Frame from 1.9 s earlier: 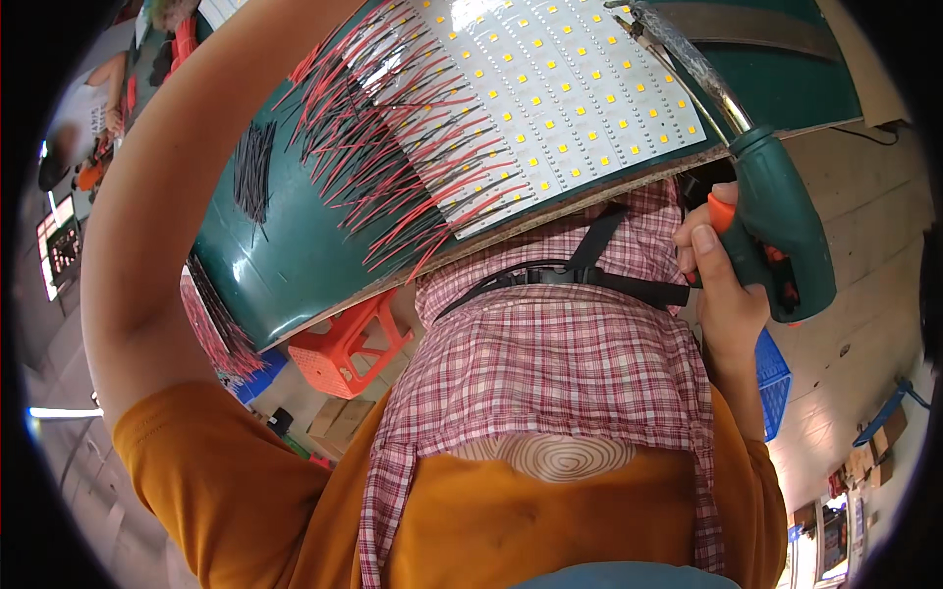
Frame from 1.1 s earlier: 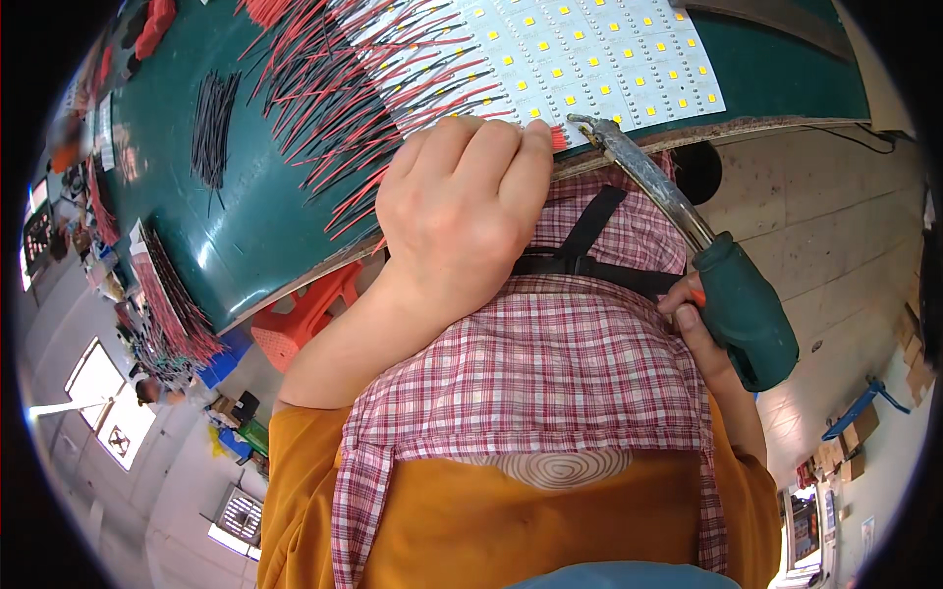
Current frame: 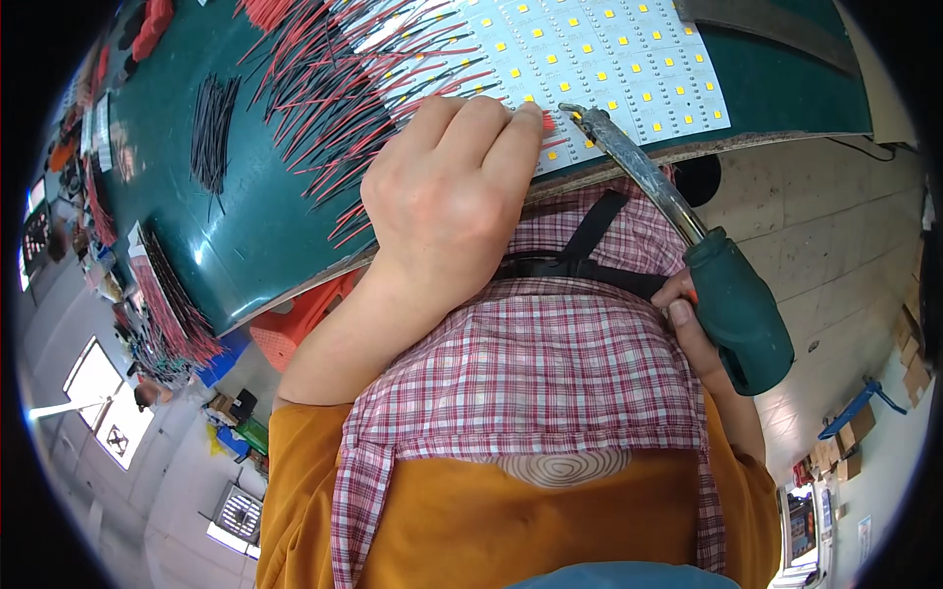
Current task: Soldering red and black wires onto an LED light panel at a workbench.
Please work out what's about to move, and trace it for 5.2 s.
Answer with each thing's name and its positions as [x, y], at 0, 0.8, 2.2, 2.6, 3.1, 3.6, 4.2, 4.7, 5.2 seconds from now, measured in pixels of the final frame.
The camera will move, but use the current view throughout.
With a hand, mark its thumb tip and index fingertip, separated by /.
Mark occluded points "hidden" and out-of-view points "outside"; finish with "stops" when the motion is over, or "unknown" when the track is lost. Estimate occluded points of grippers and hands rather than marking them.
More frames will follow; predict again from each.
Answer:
green soldering gun: [712, 253] [711, 260] [720, 232] [716, 229] [728, 223] [713, 209] [710, 217] [723, 204] [711, 214]
small bunch of red wires: [547, 124] [554, 129] [544, 117] [533, 91] [538, 96] [524, 71] [528, 76] [519, 70] [524, 67]
left hand: [526, 137]/[525, 119] [524, 145]/[529, 133] [509, 136]/[518, 108] [498, 124]/[511, 91] [504, 125]/[515, 95] [482, 93]/[507, 71] [496, 111]/[507, 76] [484, 94]/[503, 70] [487, 103]/[503, 71]
right hand: [660, 299]/[658, 297] [666, 303]/[668, 302] [660, 289]/[657, 279] [658, 287]/[653, 282] [663, 286]/[661, 278] [658, 272]/[654, 255] [663, 277]/[655, 264] [657, 270]/[651, 263] [659, 277]/[653, 265]

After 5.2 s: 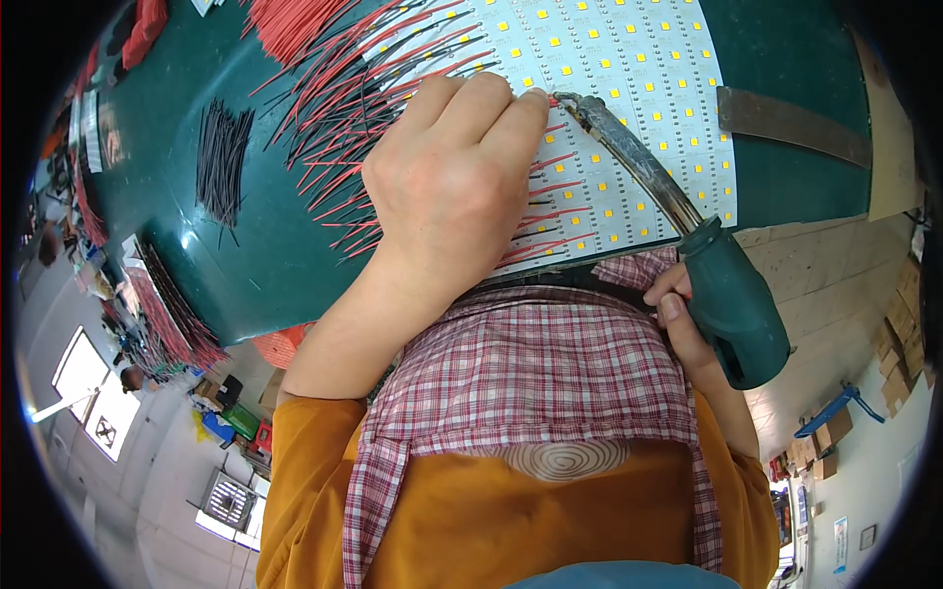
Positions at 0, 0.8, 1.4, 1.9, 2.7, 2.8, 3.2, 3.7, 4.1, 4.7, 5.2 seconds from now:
green soldering gun: [707, 243] [714, 230] [728, 231] [717, 219] [726, 194] [723, 195] [725, 193] [742, 186] [736, 190] [744, 221] [733, 209]
small bunch of red wires: [553, 102] [546, 82] [554, 92] [547, 72] [541, 51] [542, 49] hidden hidden hidden hidden hidden
left hand: [513, 133]/[533, 104] [502, 100]/[530, 85] [511, 124]/[533, 96] [497, 93]/[526, 78] [501, 86]/[519, 61] [503, 81]/[521, 58] [502, 77]/[520, 63] [439, 23]/[438, 14] outside [492, 68]/[497, 54] [527, 71]/[522, 68]
right hand: [654, 297]/[650, 286] [655, 288]/[653, 279] [665, 292]/[663, 287] [660, 286]/[655, 275] [668, 274]/[663, 266] [667, 274]/[663, 265] [668, 275]/[662, 270] [679, 259]/[681, 225] [672, 274]/[679, 231] [674, 297]/[669, 294] [671, 292]/[668, 285]

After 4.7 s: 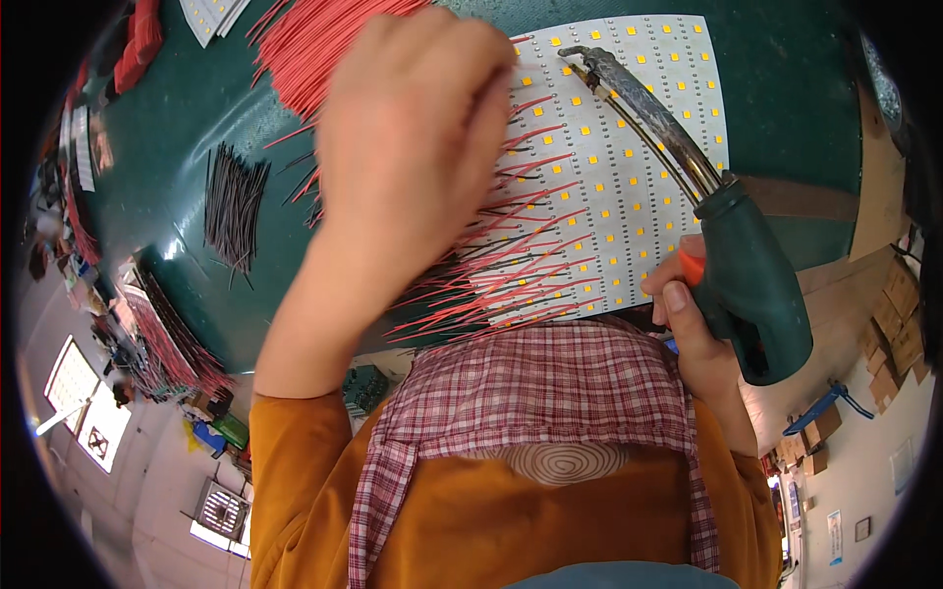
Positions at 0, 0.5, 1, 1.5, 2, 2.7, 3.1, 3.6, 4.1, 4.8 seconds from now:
green soldering gun: [726, 209] [715, 198] [759, 206] [754, 195] [742, 196] [746, 183] [730, 183] [706, 258] [691, 269] [695, 260]
small bunch of black wires: hidden hidden hidden hidden [180, 116] [152, 119] [165, 182] [326, 154] [578, 173] [565, 163]
left hand: [480, 70]/[485, 56] [513, 72]/[508, 69] [514, 67]/[512, 63] [232, 135]/[226, 117] [186, 121]/[181, 115] [160, 133]/[160, 126] [225, 152]/[228, 149] [540, 195]/[559, 167] [544, 193]/[559, 170] [532, 181]/[551, 158]
right hand: [662, 285]/[657, 283] [659, 281]/[655, 274] [690, 271]/[702, 230] [699, 258]/[714, 220] [682, 255]/[694, 217] [686, 245]/[697, 208] [675, 247]/[687, 210] [660, 303]/[662, 273] [650, 306]/[649, 304] [648, 298]/[646, 298]

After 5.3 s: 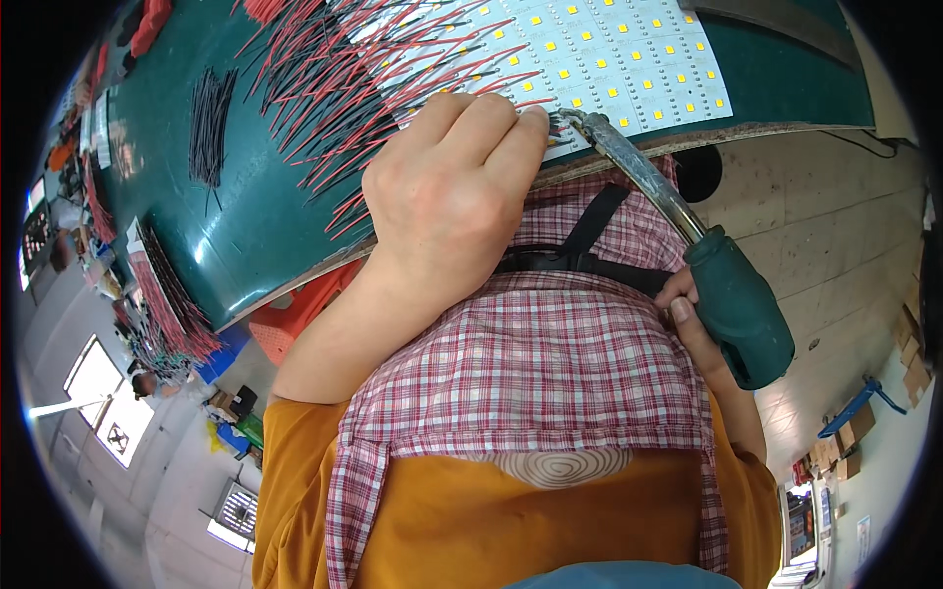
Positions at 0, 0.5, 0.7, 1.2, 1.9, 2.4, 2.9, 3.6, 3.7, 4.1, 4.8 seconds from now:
green soldering gun: [710, 252] [722, 238] [717, 238] [723, 236] [712, 228] [721, 225] [710, 231] [712, 214] [710, 218] [719, 218] [713, 223]
small bunch of black wires: [556, 125] [546, 113] [552, 108] [554, 109] [547, 91] [546, 91] [547, 88] [537, 81] stops
left hand: [516, 146]/[531, 119] [505, 127]/[532, 109] [505, 121]/[531, 102] [509, 133]/[532, 111] [502, 120]/[523, 90] [499, 103]/[525, 81] [497, 112]/[526, 89] [488, 96]/[517, 76] [492, 99]/[521, 76] [505, 125]/[516, 92] [493, 104]/[519, 77]
right hand: [664, 295]/[659, 294] [666, 293]/[661, 288] [664, 288]/[659, 283] [667, 291]/[663, 280] [660, 284]/[666, 272] [663, 284]/[660, 272] [663, 285]/[661, 272] [659, 276]/[654, 272] [659, 276]/[655, 275] [660, 282]/[654, 278] [662, 282]/[659, 270]

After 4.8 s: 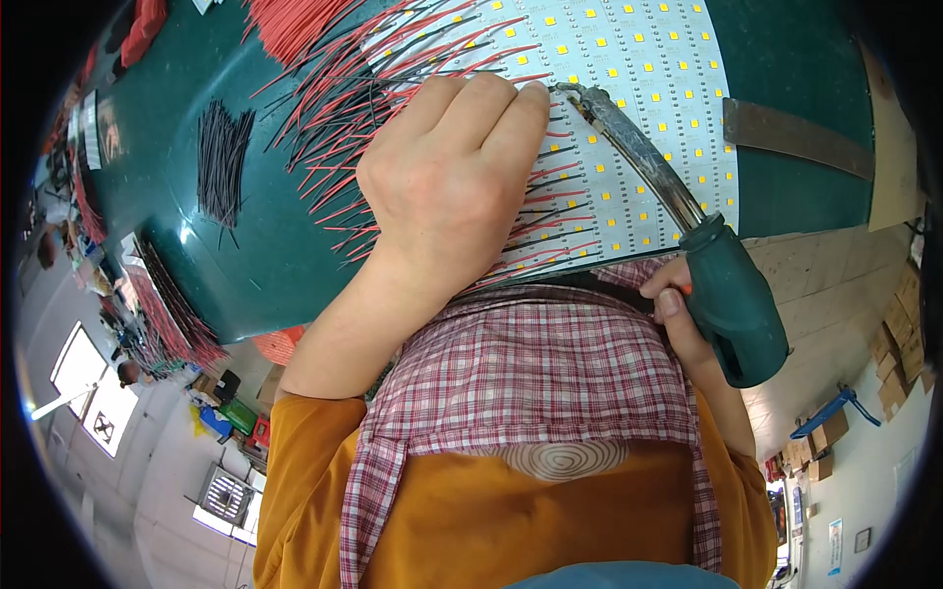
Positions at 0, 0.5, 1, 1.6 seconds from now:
left hand: [506, 116]/[536, 93] [519, 133]/[532, 100] [519, 128]/[538, 101] [504, 106]/[533, 83]

